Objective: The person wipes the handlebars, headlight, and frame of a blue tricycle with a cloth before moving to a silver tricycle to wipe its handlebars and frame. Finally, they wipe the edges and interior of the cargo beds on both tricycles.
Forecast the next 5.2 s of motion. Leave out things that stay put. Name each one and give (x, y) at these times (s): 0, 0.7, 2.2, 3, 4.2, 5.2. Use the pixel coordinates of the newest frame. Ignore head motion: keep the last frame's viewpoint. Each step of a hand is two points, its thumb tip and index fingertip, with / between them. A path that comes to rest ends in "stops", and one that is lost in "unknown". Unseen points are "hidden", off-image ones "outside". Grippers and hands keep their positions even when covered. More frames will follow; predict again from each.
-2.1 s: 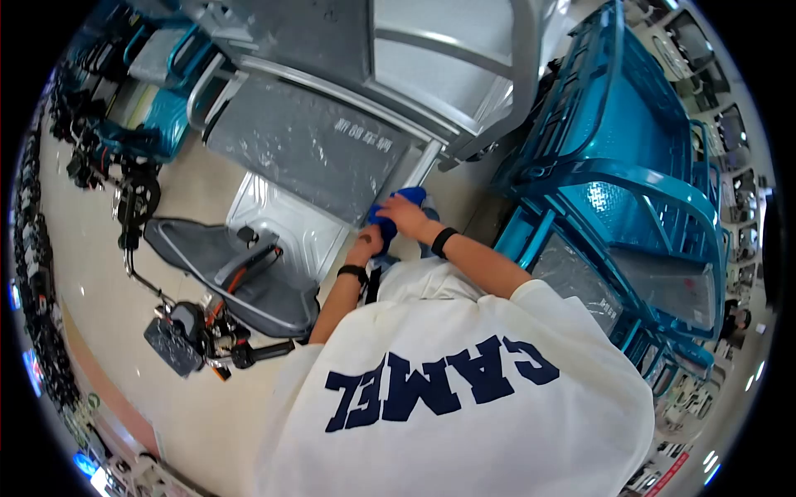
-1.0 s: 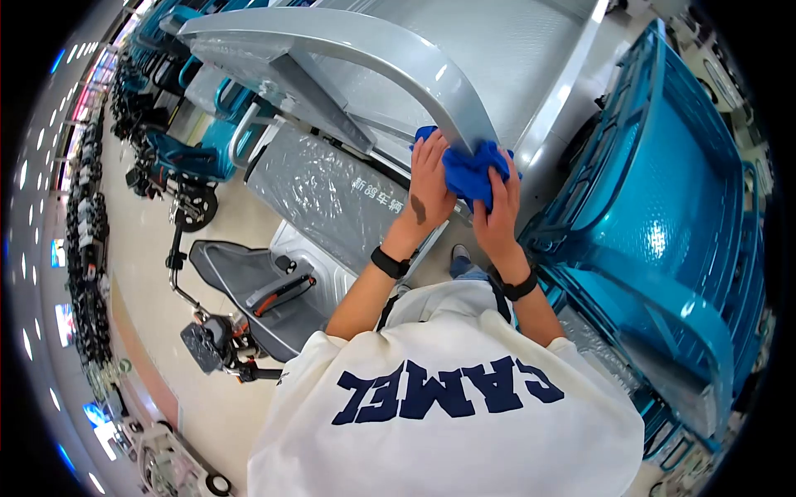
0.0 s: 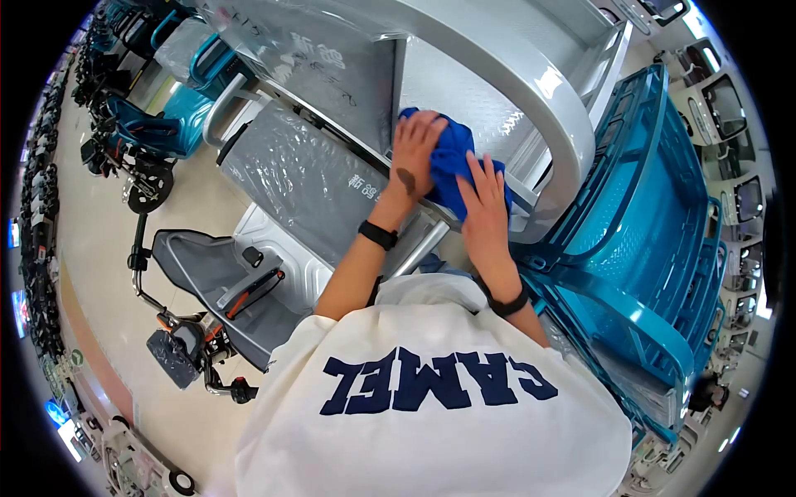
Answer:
blue cleaning cloth: (453, 162) (471, 217) (468, 208) (402, 272) (349, 357) (236, 401)
left hand: (450, 152)/(452, 119) (460, 209)/(480, 188) (453, 225)/(466, 211) (379, 297)/(373, 270) (361, 362)/(343, 339) (228, 412)/(216, 406)
right hand: (469, 203)/(461, 181) (489, 232)/(481, 217) (473, 229)/(468, 217) (398, 293)/(387, 299) (345, 352)/(332, 356) (250, 394)/(232, 378)

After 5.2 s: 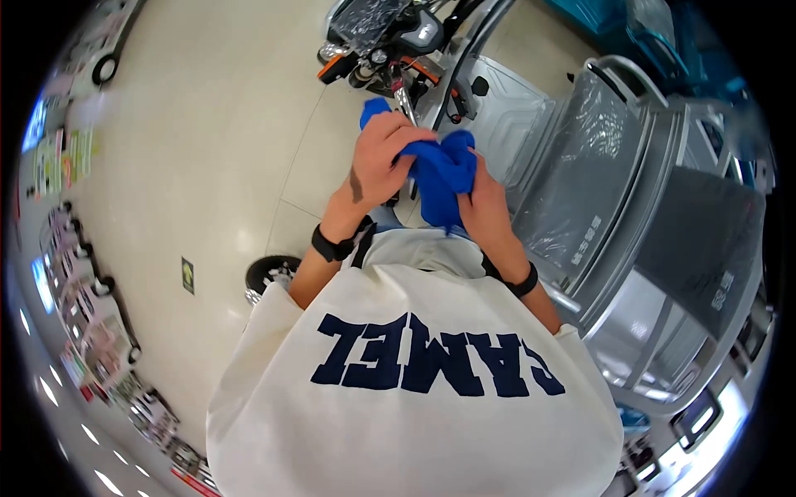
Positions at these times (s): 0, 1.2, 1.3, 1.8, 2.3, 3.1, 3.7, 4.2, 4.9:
blue cleaning cloth: (435, 166) (416, 115) (408, 108) (408, 112) (309, 84) outside outside (345, 16) outside
left hand: (413, 155)/(432, 139) (418, 78)/(420, 80) (412, 73)/(416, 74) (392, 66)/(411, 61) (279, 61)/(290, 61) outside outside (332, 2)/(337, 12) outside
right hand: (448, 185)/(462, 152) (403, 120)/(438, 103) (398, 104)/(432, 84) (399, 75)/(409, 68) (311, 96)/(324, 79) (309, 14)/(329, 7) outside (336, 27)/(350, 37) outside

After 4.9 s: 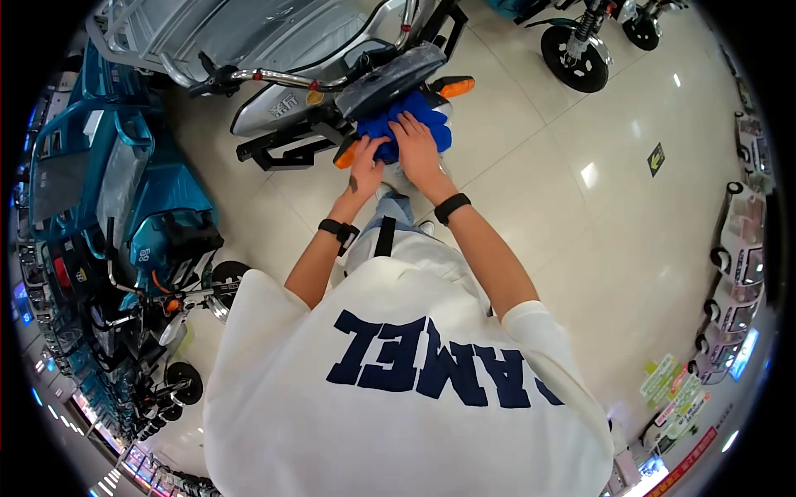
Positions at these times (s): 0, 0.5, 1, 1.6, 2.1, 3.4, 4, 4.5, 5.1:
blue cleaning cloth: (404, 127) (357, 195) (329, 156) (235, 149) (280, 137) (277, 134) (260, 141) (217, 184) (273, 79)
left hand: (379, 159)/(389, 136) (334, 192)/(348, 176) (302, 182)/(314, 169) (235, 170)/(239, 145) (279, 159)/(288, 136) (263, 155)/(275, 135) (247, 157)/(257, 142) (196, 182)/(202, 182) (259, 80)/(266, 62)
right hand: (401, 139)/(391, 119) (371, 181)/(362, 170) (325, 167)/(315, 157) (250, 158)/(244, 143) (297, 143)/(296, 127) (284, 140)/(290, 132) (266, 145)/(267, 138) (237, 169)/(234, 164) (285, 73)/(293, 62)

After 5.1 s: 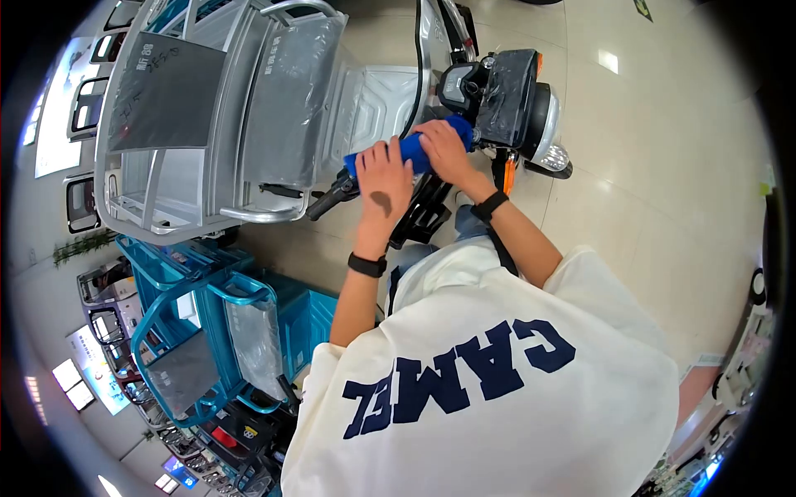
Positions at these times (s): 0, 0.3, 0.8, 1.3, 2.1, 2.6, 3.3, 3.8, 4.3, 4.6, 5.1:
blue cleaning cloth: (414, 149) (428, 143) (410, 151) (316, 194) (354, 161) (418, 129) (294, 223) (351, 176) (346, 178) (393, 152) (418, 141)
left hand: (404, 157)/(397, 136) (424, 136)/(416, 134) (384, 169)/(393, 144) (284, 232)/(287, 220) (334, 193)/(333, 163) (378, 185)/(381, 162) (301, 212)/(295, 192) (328, 212)/(315, 184) (336, 193)/(330, 169) (380, 175)/(381, 142) (404, 163)/(411, 143)
right hand: (419, 138)/(415, 125) (432, 115)/(430, 119) (421, 125)/(417, 125) (334, 198)/(315, 189) (408, 136)/(380, 121) (416, 156)/(412, 144) (241, 218)/(254, 216) (395, 137)/(382, 125) (364, 159)/(360, 150) (421, 139)/(408, 129) (432, 136)/(429, 119)

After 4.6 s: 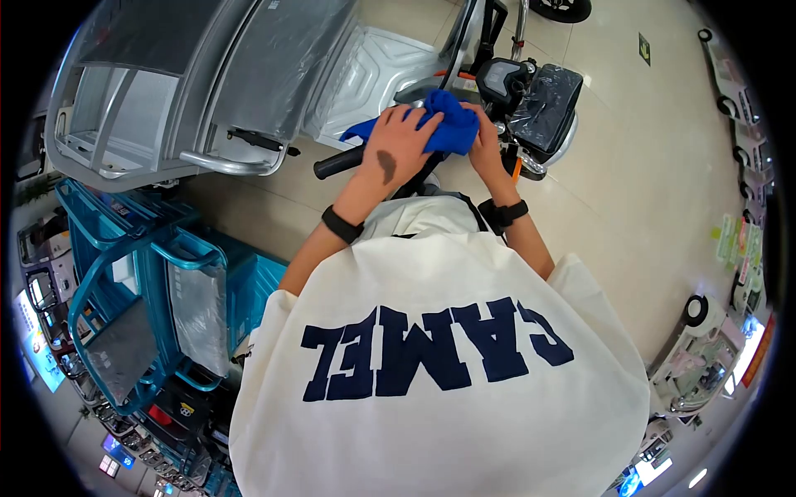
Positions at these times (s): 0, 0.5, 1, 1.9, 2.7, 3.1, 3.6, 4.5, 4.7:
blue cleaning cloth: (443, 125) (463, 121) (359, 165) (256, 379) (257, 392) (274, 414) (298, 408) (273, 417) (255, 399)
left hand: (426, 145)/(443, 112) (451, 140)/(465, 123) (336, 187)/(332, 166) (268, 399)/(256, 396) (267, 407)/(256, 408) (283, 417)/(275, 420) (310, 407)/(299, 413) (275, 417)/(262, 416) (264, 397)/(248, 395)
right hand: (470, 121)/(461, 106) (469, 118)/(471, 102) (378, 169)/(368, 161) (258, 355)/(252, 363) (247, 383)/(244, 381) (276, 413)/(269, 418) (294, 413)/(292, 415) (265, 414)/(258, 414) (244, 398)/(236, 400)

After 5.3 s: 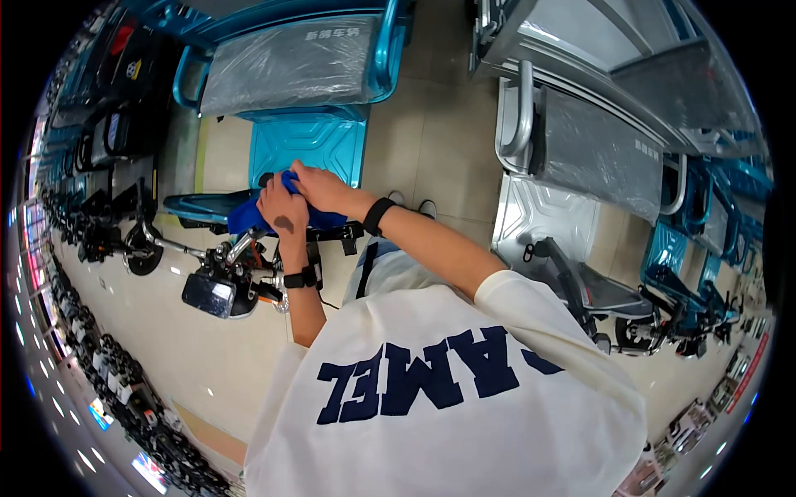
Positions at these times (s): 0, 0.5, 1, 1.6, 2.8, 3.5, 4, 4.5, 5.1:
blue cleaning cloth: (284, 209) (434, 152) (518, 111) (519, 79) (375, 23) (378, 13) (374, 15) (371, 70) (285, 207)
left hand: (291, 180)/(284, 170) (405, 138)/(409, 131) (493, 114)/(500, 103) (520, 74)/(528, 64) (363, 39)/(365, 29) (388, 40)/(383, 27) (384, 31)/(375, 15) (373, 100)/(374, 84) (283, 246)/(277, 231)
right hand: (291, 181)/(298, 169) (424, 127)/(427, 121) (533, 110)/(542, 110) (522, 76)/(535, 75) (391, 22)/(382, 9) (392, 14)/(373, 7) (374, 9)/(365, 5) (372, 73)/(357, 72) (296, 180)/(271, 188)

